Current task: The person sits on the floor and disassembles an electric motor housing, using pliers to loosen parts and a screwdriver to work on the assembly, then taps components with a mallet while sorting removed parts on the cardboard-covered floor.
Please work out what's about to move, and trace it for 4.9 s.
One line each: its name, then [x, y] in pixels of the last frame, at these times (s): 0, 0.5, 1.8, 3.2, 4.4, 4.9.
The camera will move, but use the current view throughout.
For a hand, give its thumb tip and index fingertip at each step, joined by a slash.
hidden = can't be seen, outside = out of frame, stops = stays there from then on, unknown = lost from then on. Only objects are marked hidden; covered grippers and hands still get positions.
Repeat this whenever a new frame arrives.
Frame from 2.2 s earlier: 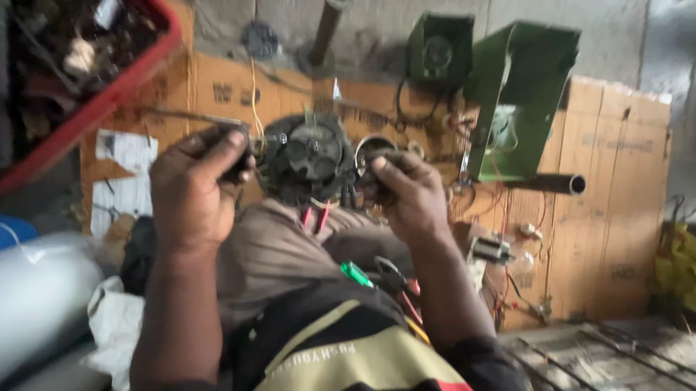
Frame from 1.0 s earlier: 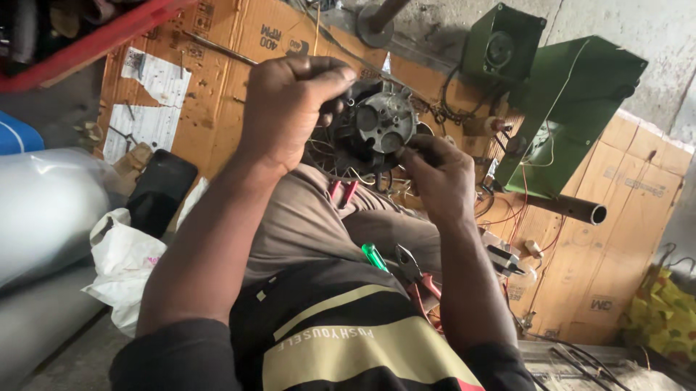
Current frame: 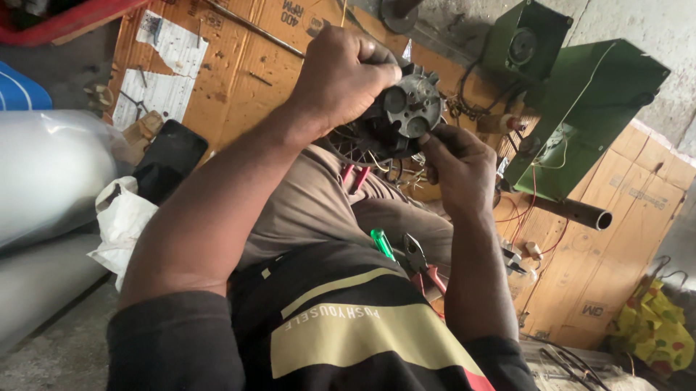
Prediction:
round black and grey electric motor: [400, 109] [382, 114] [366, 108] [371, 106] stops
left hand: [393, 70]/[392, 69] [358, 79]/[364, 72] [329, 75]/[338, 70] [346, 85]/[351, 75] [336, 98]/[347, 83] [336, 103]/[347, 85]
right hand: [426, 137]/[424, 133] [424, 152]/[427, 136] [378, 161]/[399, 141] [390, 138]/[402, 125] [402, 132]/[408, 102] [404, 138]/[413, 103]

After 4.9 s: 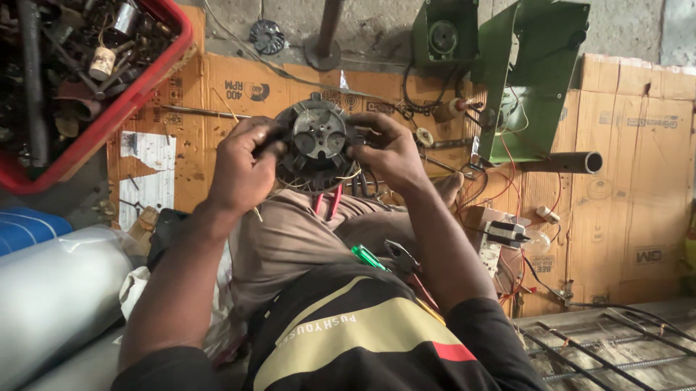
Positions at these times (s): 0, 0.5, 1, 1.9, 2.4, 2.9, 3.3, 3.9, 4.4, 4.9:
screwdriver with green handle and yellow shaft: [381, 265] [381, 265] [381, 265] [395, 278] [400, 261] [591, 134] [494, 46] [434, 56] [445, 37] [411, 42]
left hand: [280, 148]/[283, 130] [284, 152]/[287, 128] [277, 147]/[279, 137] [269, 146]/[268, 136] [222, 156]/[135, 32] unknown
right hand: [353, 154]/[350, 122] [344, 160]/[343, 129] [357, 152]/[360, 132] [355, 260]/[361, 255] [390, 225]/[386, 214] [689, 112]/[634, 120] [610, 39]/[567, 52] [514, 2]/[493, 2] [424, 47]/[427, 13] [381, 59]/[388, 23]

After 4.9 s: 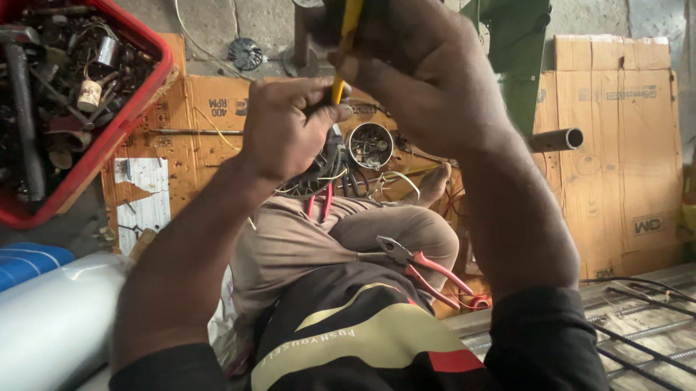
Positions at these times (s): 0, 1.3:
round black and grey electric motor: [308, 152] [303, 167]
screwdriver with green handle and yellow shaft: [350, 33] outside
left hand: [350, 112]/[347, 92] [309, 132]/[308, 134]
right hand: [343, 56]/[346, 23] outside

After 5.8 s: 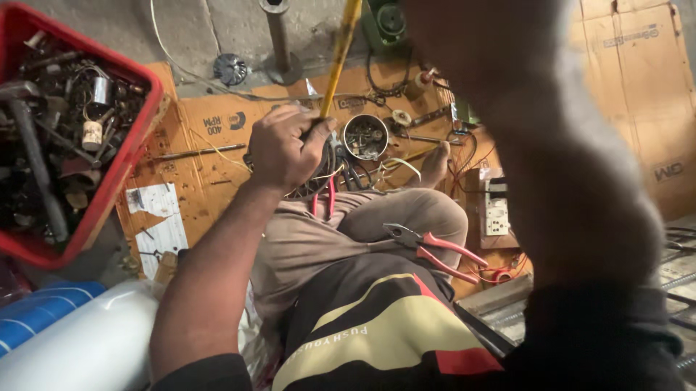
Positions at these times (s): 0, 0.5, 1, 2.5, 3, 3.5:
round black and grey electric motor: [299, 155] [301, 154] [307, 153] [288, 146] [282, 153] [288, 154]
screwdriver with green handle and yellow shaft: hidden hidden [317, 35] hidden hidden [335, 43]
left hand: [329, 125]/[323, 124] [334, 122]/[322, 126] [327, 128]/[321, 118] [329, 128]/[327, 129] [335, 120]/[324, 127] [340, 117]/[336, 110]

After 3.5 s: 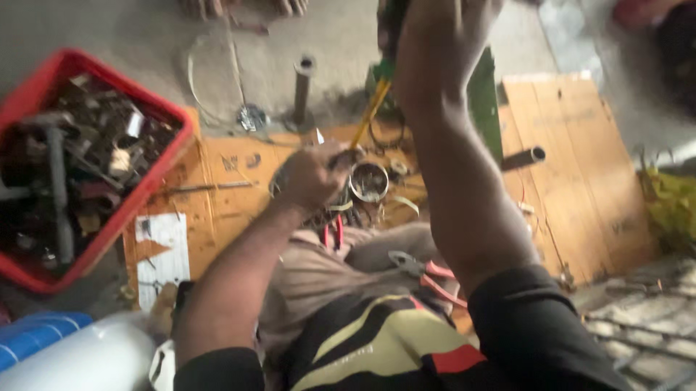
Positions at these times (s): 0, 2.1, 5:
left hand: [359, 157]/[353, 153] [357, 160]/[355, 153] [337, 157]/[320, 133]
right hand: outside outside/[414, 6] unknown

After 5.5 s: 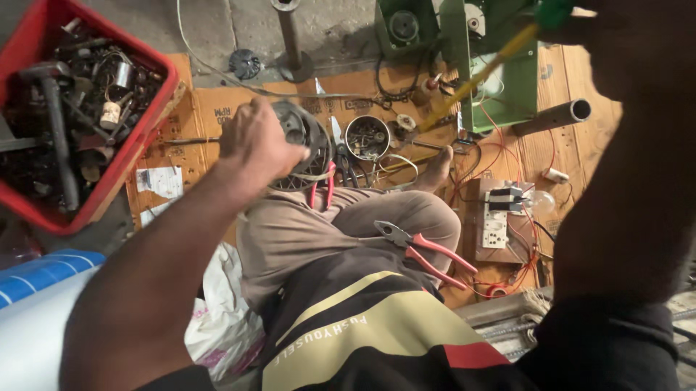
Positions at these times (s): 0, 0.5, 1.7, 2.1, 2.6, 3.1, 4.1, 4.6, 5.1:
screwdriver with green handle and yellow shaft: [517, 43] [517, 41] [318, 66] [320, 70] [297, 78] [290, 77] [303, 77] [303, 73] [304, 69]
left hand: [301, 155]/[262, 114] [303, 164]/[276, 109] [318, 132]/[327, 111] [319, 132]/[326, 113] [321, 129]/[324, 122] [312, 134]/[321, 121] [319, 132]/[323, 123] [320, 135]/[321, 125] [315, 135]/[320, 128]
right hand: [536, 8]/[530, 6] [537, 25]/[542, 17] [339, 41]/[348, 16] outside [342, 14]/[355, 1] outside [366, 76]/[361, 74] unknown

